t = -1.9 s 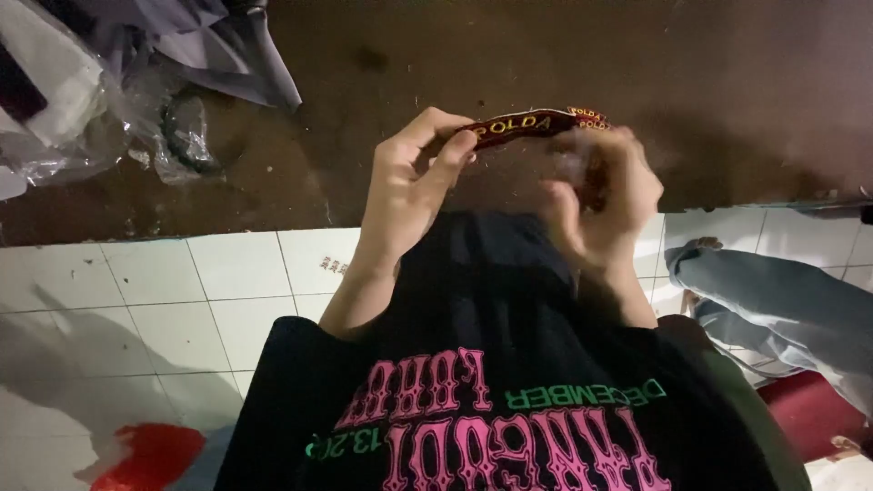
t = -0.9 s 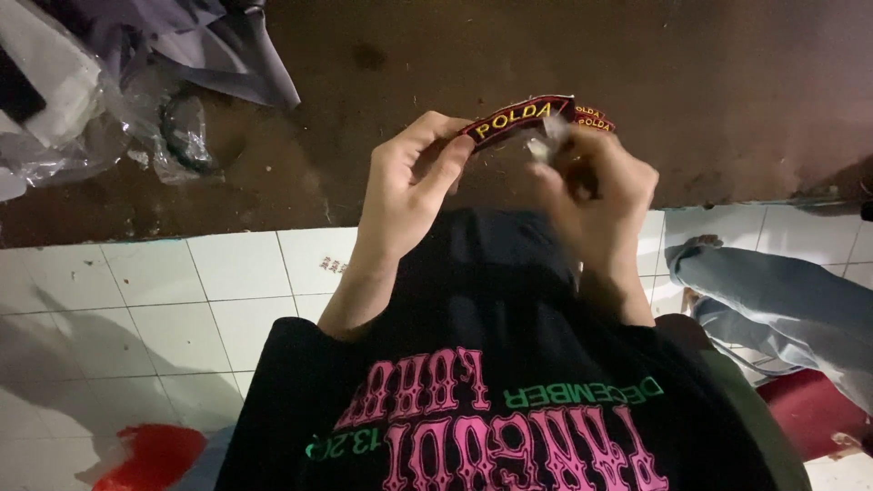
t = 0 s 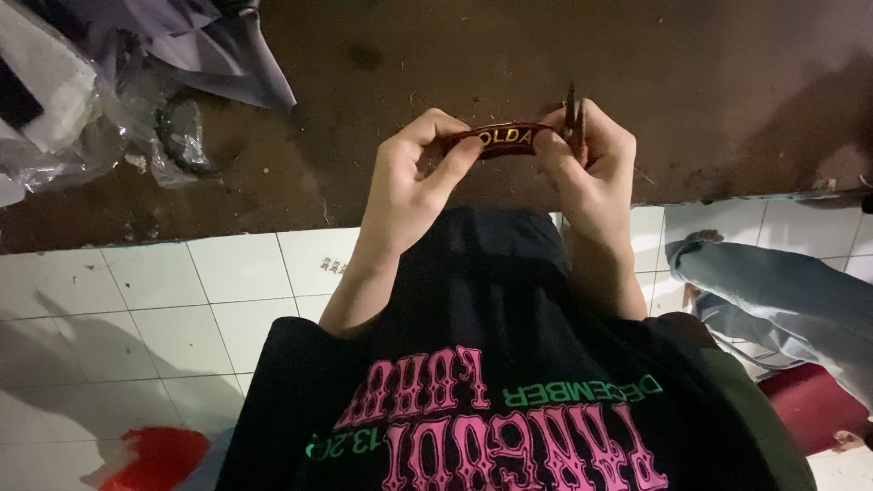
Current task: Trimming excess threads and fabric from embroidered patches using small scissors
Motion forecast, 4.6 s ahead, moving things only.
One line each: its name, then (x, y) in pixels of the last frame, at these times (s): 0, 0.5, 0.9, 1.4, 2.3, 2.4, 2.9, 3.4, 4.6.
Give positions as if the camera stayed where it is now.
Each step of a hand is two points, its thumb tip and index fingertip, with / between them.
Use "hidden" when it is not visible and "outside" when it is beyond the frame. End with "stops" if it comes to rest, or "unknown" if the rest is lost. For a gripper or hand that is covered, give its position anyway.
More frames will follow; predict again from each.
small thread snips: (576, 123) (586, 119) (593, 134) (593, 152) (657, 73) (644, 85) outside hidden (547, 136)
curved POLDA patch: (502, 136) (503, 132) (506, 133) (505, 147) (598, 71) (603, 97) hidden hidden hidden
left hand: (477, 140)/(479, 146) (473, 137)/(493, 135) (467, 130)/(469, 132) (472, 148)/(462, 150) (408, 104)/(445, 126) (420, 110)/(450, 124) (413, 77)/(429, 82) (414, 79)/(429, 81) (476, 137)/(476, 127)
right hand: (537, 142)/(536, 142) (550, 126)/(538, 130) (561, 135)/(565, 134) (553, 155)/(564, 162) (633, 75)/(634, 67) (632, 95)/(639, 93) (590, 13)/(594, 10) outside (496, 150)/(497, 129)

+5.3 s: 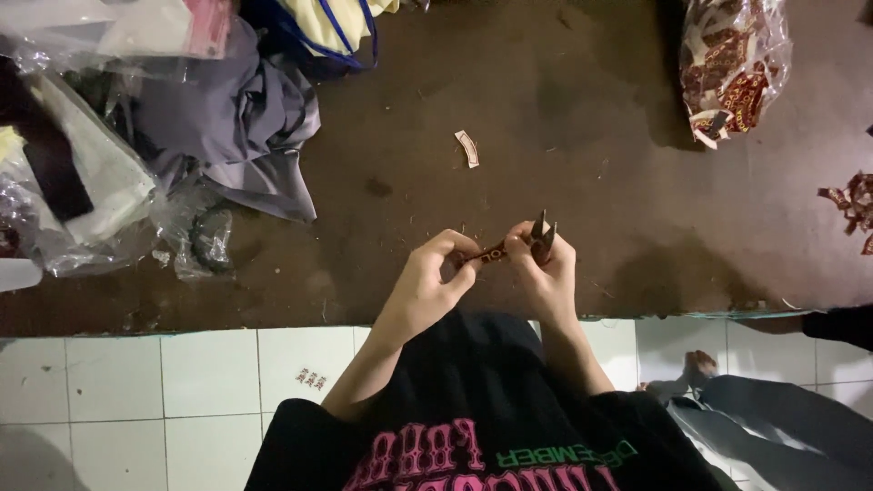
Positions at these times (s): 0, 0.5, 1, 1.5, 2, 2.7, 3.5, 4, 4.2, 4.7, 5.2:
small thread snips: (543, 237) (524, 238) (522, 241) (569, 257) (510, 257) (508, 256) (511, 252) (504, 254) (498, 252) stops
curved POLDA patch: (488, 255) (497, 232) (471, 221) (492, 220) (499, 221) (500, 218) (502, 217) (500, 219) (500, 221) (501, 215) (499, 214)
left hand: (476, 263)/(481, 257) (484, 250)/(482, 248) (477, 232)/(467, 227) (464, 224)/(468, 220) (465, 233)/(472, 234) (470, 232)/(483, 228) (471, 229)/(477, 229) (472, 233)/(473, 223) (471, 233)/(470, 224) (471, 232)/(475, 224) (467, 229)/(478, 227)
right hand: (508, 242)/(505, 246) (494, 248)/(504, 256) (478, 251)/(478, 239) (551, 244)/(563, 230) (495, 264)/(516, 249) (490, 277)/(507, 255) (503, 267)/(512, 243) (495, 263)/(507, 245) (486, 256)/(501, 244) (482, 252)/(497, 238) (483, 263)/(498, 242)

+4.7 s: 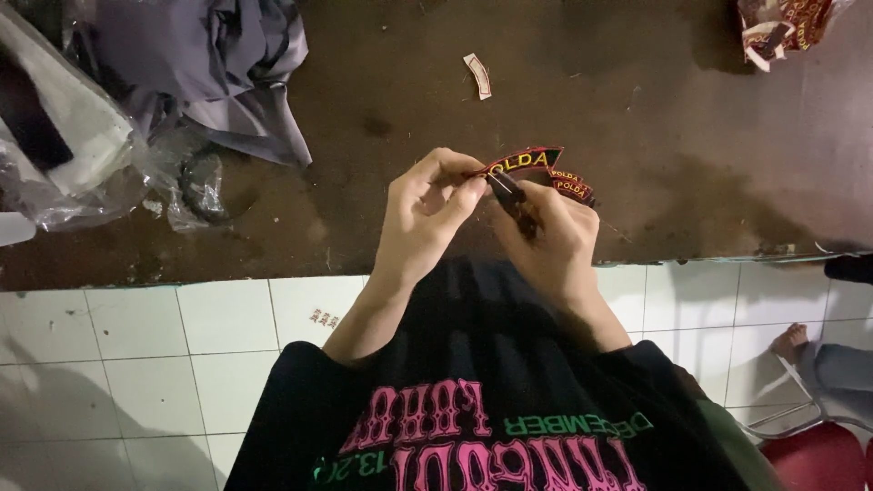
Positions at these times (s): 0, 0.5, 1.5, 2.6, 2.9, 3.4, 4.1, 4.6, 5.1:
small thread snips: (511, 199) (517, 197) (564, 191) (525, 212) (520, 208) (520, 202) (522, 203) (530, 194) (522, 197)
curved POLDA patch: (518, 162) (516, 160) (513, 183) (506, 175) stops
right hand: (494, 204)/(512, 187) (496, 216)/(513, 192) (532, 195)/(531, 183) (505, 217)/(533, 202) (494, 215)/(519, 193) (500, 220)/(520, 193) (511, 218)/(520, 195) (508, 207)/(532, 189) (501, 213)/(522, 192)

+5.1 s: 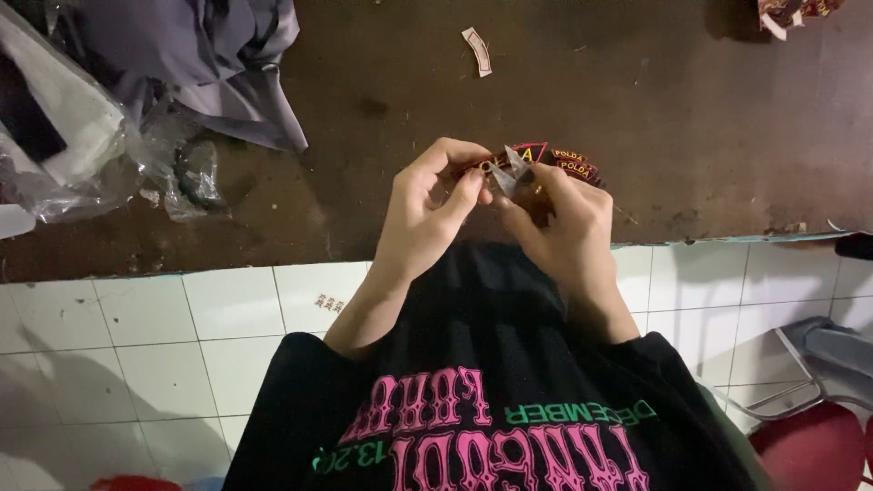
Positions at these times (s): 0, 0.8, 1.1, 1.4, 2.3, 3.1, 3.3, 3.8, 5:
small thread snips: (521, 181) (537, 166) (525, 180) (526, 178) (526, 180) (551, 171) (566, 150) (579, 160) (566, 201)
curved POLDA patch: (505, 158) (501, 162) (500, 157) (503, 158) (504, 158) (495, 153) (506, 165) (508, 177) (524, 199)
left hand: (482, 172)/(495, 158) (482, 173)/(496, 159) (480, 170)/(498, 152) (483, 172)/(498, 156) (488, 165)/(495, 158) (467, 157)/(492, 150) (480, 164)/(503, 166) (436, 129)/(474, 154) (531, 204)/(538, 196)
right hand: (500, 199)/(522, 176) (527, 190)/(532, 169) (505, 200)/(526, 177) (507, 194)/(525, 170) (506, 192)/(529, 171) (528, 179)/(538, 164) (535, 167)/(530, 155) (540, 170)/(540, 179) (560, 189)/(558, 195)

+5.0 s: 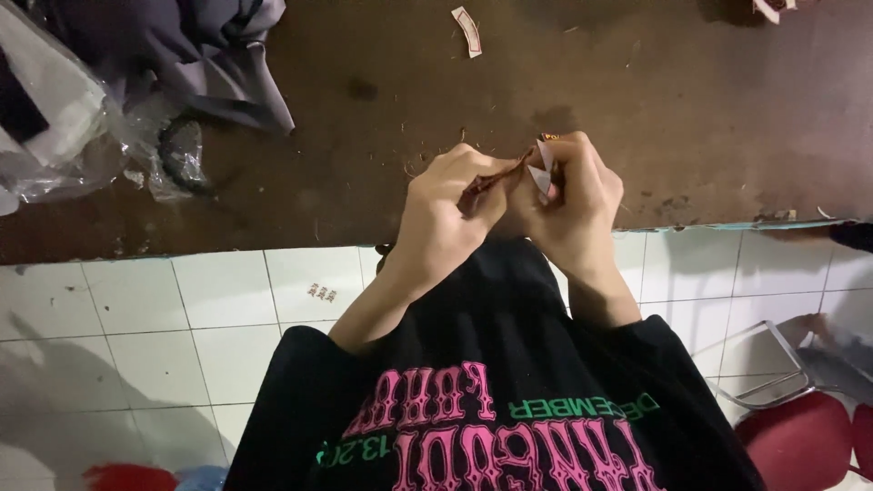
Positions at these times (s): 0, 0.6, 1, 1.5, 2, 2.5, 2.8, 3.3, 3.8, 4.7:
small thread snips: (544, 175) (540, 152) (548, 155) (602, 131) (506, 158) (492, 166) (486, 173) (513, 167) (557, 161) (504, 169)
curved POLDA patch: (502, 172) (474, 152) (478, 162) (477, 130) (482, 124) (469, 147) (464, 146) (474, 152) (482, 147) (464, 136)
left hand: (508, 177)/(516, 168) (467, 153)/(480, 142) (428, 104)/(445, 120) (463, 137)/(474, 131) (467, 142)/(473, 131) (455, 158)/(468, 154) (443, 162)/(452, 156) (458, 159)/(462, 149) (463, 159)/(473, 147) (455, 147)/(459, 145)
right hand: (540, 163)/(536, 167) (504, 151)/(499, 146) (511, 160)/(511, 167) (581, 120)/(558, 134) (486, 173)/(512, 149) (477, 181)/(487, 165) (469, 197)/(486, 172) (494, 179)/(509, 163) (503, 148)/(506, 144) (489, 186)/(512, 154)

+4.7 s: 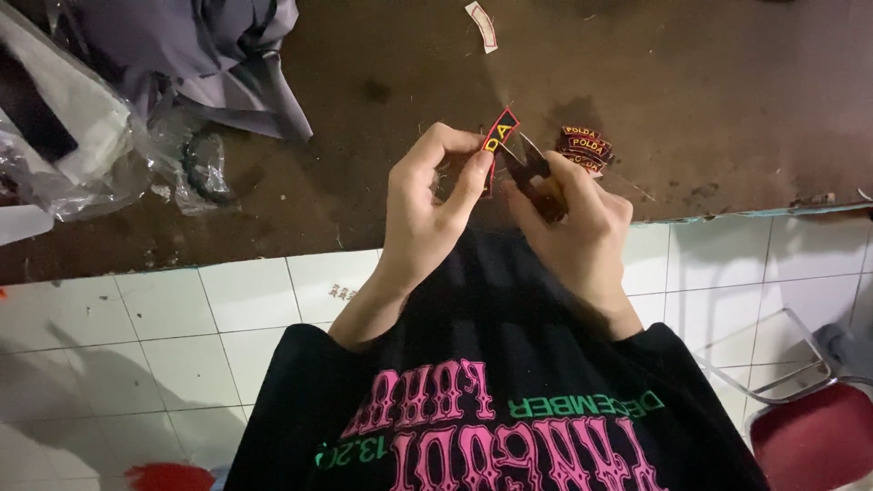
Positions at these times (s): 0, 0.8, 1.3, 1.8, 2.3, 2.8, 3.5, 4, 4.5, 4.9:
small thread snips: (533, 170) (546, 185) (545, 186) (527, 152) (517, 165) (514, 154) (506, 158) (500, 163) (508, 168) (511, 169)
curved POLDA patch: (494, 142) (493, 149) (500, 145) (467, 137) (476, 143) (488, 147) (467, 137) (465, 144) stops
left hand: (486, 153)/(489, 150) (488, 163)/(491, 157) (484, 156)/(489, 151) (459, 139)/(469, 131) (466, 150)/(476, 139) (477, 154)/(482, 146) (463, 148)/(465, 141) stops
right hand: (518, 188)/(542, 155) (523, 154)/(519, 138) (513, 162)/(512, 172) (506, 163)/(532, 130) (498, 178)/(526, 157) (495, 173)/(522, 149) (488, 170)/(513, 148) (487, 176)/(493, 156) (493, 182)/(503, 161) (497, 183)/(509, 164)

